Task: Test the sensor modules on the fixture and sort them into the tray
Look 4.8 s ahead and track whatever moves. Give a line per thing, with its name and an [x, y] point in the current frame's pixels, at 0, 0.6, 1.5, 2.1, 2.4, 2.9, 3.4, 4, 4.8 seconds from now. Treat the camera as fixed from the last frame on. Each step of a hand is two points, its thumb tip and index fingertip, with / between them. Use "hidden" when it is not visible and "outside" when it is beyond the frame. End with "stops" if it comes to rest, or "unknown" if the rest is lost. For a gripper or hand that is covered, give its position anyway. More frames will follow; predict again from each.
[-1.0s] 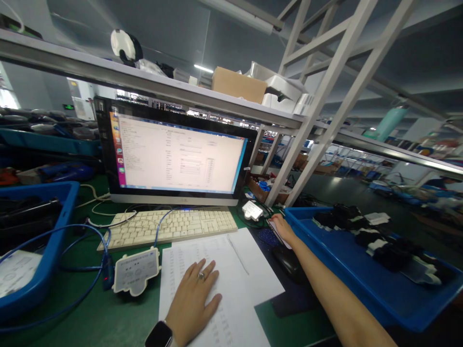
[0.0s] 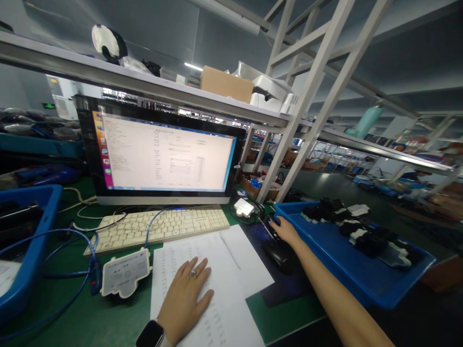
white pen: [230, 252] [230, 252] [230, 249] [246, 236] [246, 238] [248, 236] [244, 238] [235, 245] [240, 235]
left hand: [208, 291]/[211, 271] [207, 291]/[212, 271] [207, 292]/[212, 272] [207, 286]/[211, 272] [205, 284]/[209, 278] [196, 280]/[199, 293] [202, 283]/[201, 292] [220, 311]/[218, 277] [221, 319]/[221, 281]
right hand: [271, 221]/[274, 218] [261, 221]/[271, 223] [228, 247]/[232, 252] [232, 233]/[236, 235] [232, 231]/[230, 233] [238, 229]/[233, 234] [235, 227]/[225, 233] [226, 234]/[218, 240] [226, 229]/[222, 233]

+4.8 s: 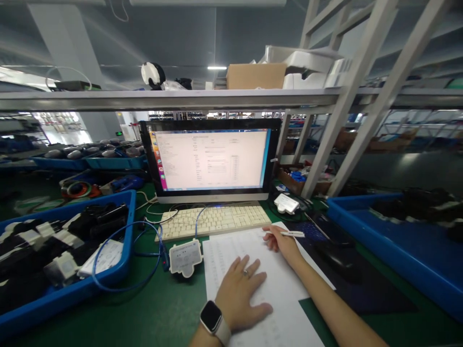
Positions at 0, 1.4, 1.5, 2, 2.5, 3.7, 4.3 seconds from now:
left hand: [273, 314]/[268, 276] [296, 306]/[269, 266] [295, 305]/[269, 267] [297, 302]/[269, 265] [294, 303]/[269, 265] [289, 304]/[267, 267] [247, 288]/[246, 261]
right hand: [268, 225]/[263, 230] [265, 233]/[270, 238] [265, 233]/[270, 238] [265, 233]/[271, 239] [266, 232]/[272, 239] [273, 231]/[273, 227] [276, 235]/[277, 228]

